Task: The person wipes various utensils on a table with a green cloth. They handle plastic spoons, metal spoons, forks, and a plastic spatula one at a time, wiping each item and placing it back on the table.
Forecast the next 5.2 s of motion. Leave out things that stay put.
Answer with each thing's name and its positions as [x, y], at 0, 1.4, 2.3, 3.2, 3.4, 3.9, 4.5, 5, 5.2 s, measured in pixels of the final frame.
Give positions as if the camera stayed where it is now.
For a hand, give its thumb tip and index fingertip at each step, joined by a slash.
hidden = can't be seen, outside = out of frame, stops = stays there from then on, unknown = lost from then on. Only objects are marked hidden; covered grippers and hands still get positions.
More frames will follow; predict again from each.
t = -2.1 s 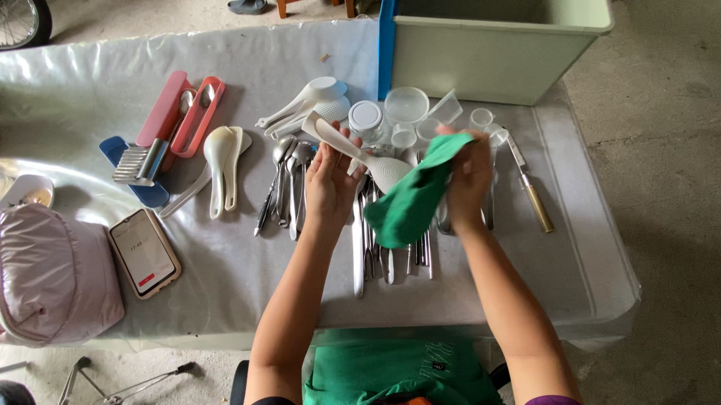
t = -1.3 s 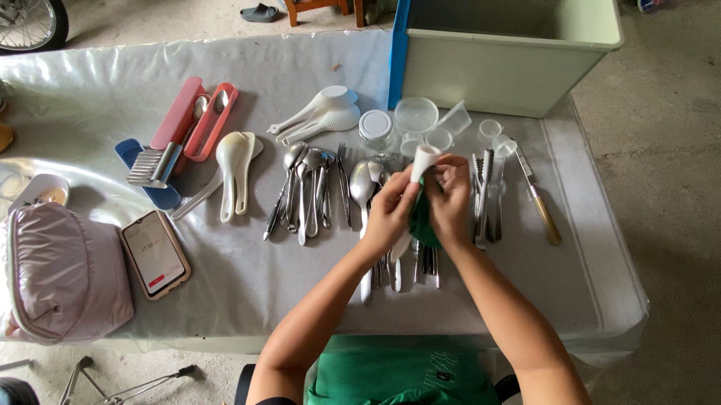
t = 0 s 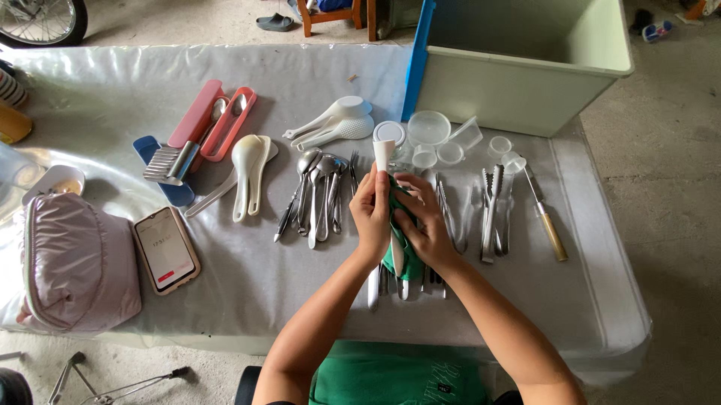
green cloth: [403, 250] [410, 220] [417, 225] [425, 207] [458, 185] [424, 213] [433, 233] [433, 230] [434, 212]
white plastic rice paddle: [389, 208] [395, 208] [402, 210] [390, 209] [404, 208] [406, 225] [382, 221] [406, 229] [391, 200]
left hand: [382, 176]/[392, 173] [390, 179]/[387, 163] [402, 182]/[394, 159] [391, 172]/[392, 158] [414, 184]/[414, 168] [428, 191]/[432, 191] [412, 185]/[419, 204] [427, 218]/[430, 182] [419, 202]/[417, 170]
right hand: [395, 213]/[389, 192] [393, 222]/[390, 187] [424, 194]/[403, 182] [462, 168]/[432, 168] [497, 166]/[466, 152] [445, 185]/[445, 167] [443, 192]/[427, 198] [447, 183]/[432, 171] [454, 176]/[440, 167]

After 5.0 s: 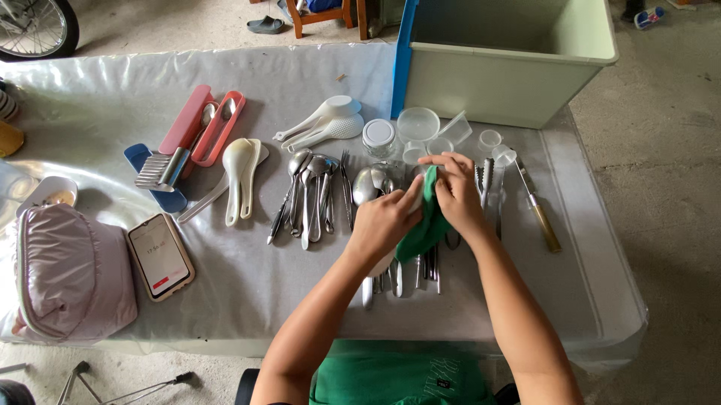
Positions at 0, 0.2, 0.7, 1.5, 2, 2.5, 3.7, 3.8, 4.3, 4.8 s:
green cloth: [426, 225] [426, 207] [411, 208] [412, 205] [404, 215] [427, 203] [441, 180] [452, 175] [441, 152] [495, 180]
white plastic rice paddle: [399, 225] [382, 197] [369, 173] [370, 157] [375, 158] [360, 155] [387, 152] [408, 161] [442, 188] [353, 137]
left hand: [419, 213]/[420, 177] [411, 197]/[406, 165] [381, 179]/[390, 165] [377, 165]/[386, 157] [381, 169]/[390, 165] [367, 159]/[378, 160] [390, 172]/[395, 165] [408, 184]/[414, 174] [436, 211]/[432, 195] [356, 164]/[342, 157]
right hand: [438, 177]/[423, 165] [445, 170]/[431, 162] [439, 172]/[431, 168] [415, 186]/[408, 178] [409, 199]/[400, 180] [431, 170]/[442, 157] [483, 153]/[482, 147] [491, 154]/[492, 146] [474, 160]/[476, 146] [525, 143]/[507, 149]

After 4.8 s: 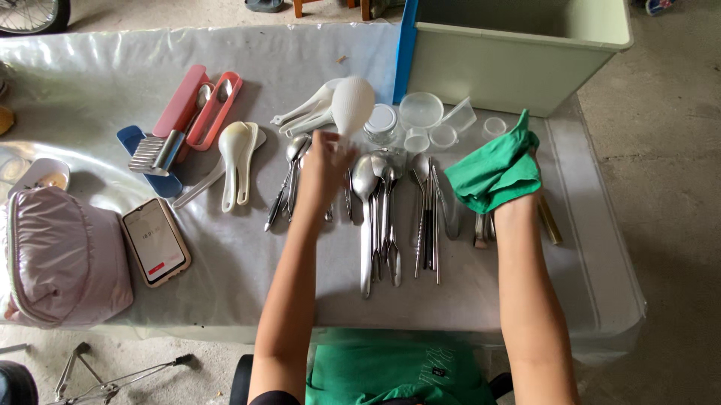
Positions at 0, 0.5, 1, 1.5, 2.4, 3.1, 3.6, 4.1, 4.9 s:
green cloth: [496, 171] [493, 167] [487, 171] [485, 170] [475, 174] [436, 189] [418, 183] [473, 198] [449, 166]
white plastic rice paddle: [347, 126] [330, 79] [332, 100] stops
yellow-stained plastic rice paddle: [231, 161] [231, 161] [231, 161] [231, 161] [218, 128] [398, 136] [370, 119] [391, 132] [442, 158]
left hand: [352, 154]/[337, 146] [332, 95]/[314, 91] [327, 108]/[317, 101] [255, 123]/[218, 104] [219, 130]/[230, 135] [413, 160]/[395, 144] [385, 148]/[368, 137] [393, 153]/[387, 135] [432, 184]/[433, 171]
right hand: [528, 132]/[509, 138] [524, 134]/[505, 137] [522, 136]/[502, 135] [517, 138]/[498, 134] [503, 137]/[486, 132] [458, 150]/[441, 150] [468, 165]/[459, 171] [504, 138]/[501, 144] [460, 143]/[458, 149]

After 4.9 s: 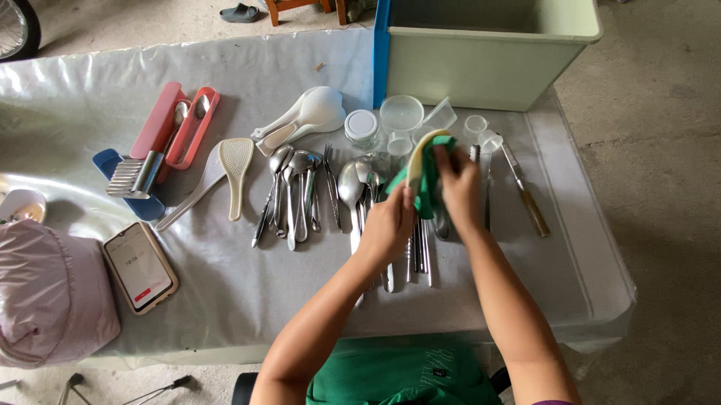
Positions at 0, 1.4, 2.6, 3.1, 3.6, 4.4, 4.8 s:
green cloth: [428, 174] [397, 159] [421, 172] [434, 160] [426, 150] [430, 152] [430, 161]
yellow-stained plastic rice paddle: [415, 171] [393, 183] [417, 156] [421, 164] [414, 162] [412, 164] [411, 143]
left hand: [410, 195]/[411, 181] [395, 194]/[380, 180] [408, 186]/[403, 190] [409, 195]/[411, 198] [403, 194]/[402, 198] [403, 192]/[400, 200] [395, 183]/[396, 194]
right hand: [437, 151]/[436, 157] [416, 179]/[411, 178] [432, 155]/[438, 168] [437, 154]/[441, 144] [427, 158]/[433, 124] [427, 158]/[422, 137] [410, 178]/[397, 166]

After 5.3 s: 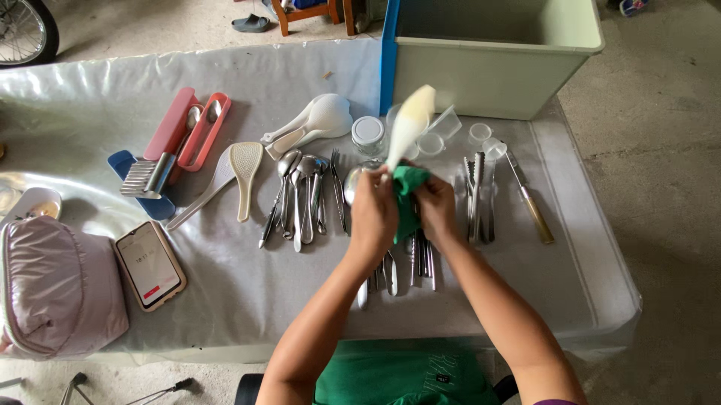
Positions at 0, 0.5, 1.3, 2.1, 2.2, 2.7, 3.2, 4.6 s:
green cloth: [406, 198] [401, 211] [398, 221] [410, 212] [424, 197] [417, 206] [393, 228] [389, 244]
yellow-stained plastic rice paddle: [401, 139] [394, 155] [298, 144] [356, 154] [384, 163] [376, 164] [327, 157] [375, 151]
left hand: [386, 182]/[381, 174] [383, 169]/[375, 159] [299, 151]/[302, 147] [363, 167]/[361, 160] [388, 178]/[387, 167] [379, 178]/[377, 170] [321, 156]/[326, 164] [372, 170]/[361, 152]
right hand: [410, 176]/[407, 164] [408, 182]/[403, 176] [389, 198]/[384, 192] [419, 172]/[412, 173] [446, 160]/[438, 162] [432, 162]/[424, 170] [382, 202]/[394, 177] [374, 223]/[375, 220]

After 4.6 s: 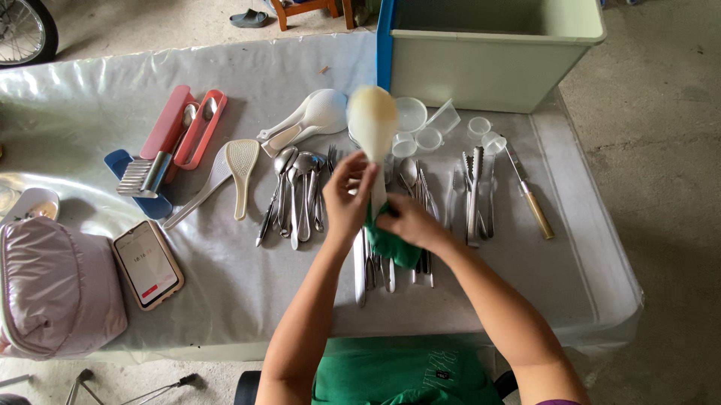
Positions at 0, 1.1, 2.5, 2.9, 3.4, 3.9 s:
green cloth: [391, 242] [477, 144] [463, 127] [417, 151] [412, 150] [442, 184]
yellow-stained plastic rice paddle: [375, 149] [437, 166] [420, 175] [403, 146] [399, 145] [395, 165]
left hand: [372, 168]/[361, 150] [404, 192]/[392, 165] [408, 191]/[417, 196] [390, 185]/[402, 199] [383, 177]/[398, 207] [393, 181]/[386, 192]
right hand: [375, 221]/[377, 218] [522, 133]/[508, 121] [455, 154]/[449, 145] [402, 179]/[401, 168] [393, 191]/[402, 184] [461, 152]/[456, 151]

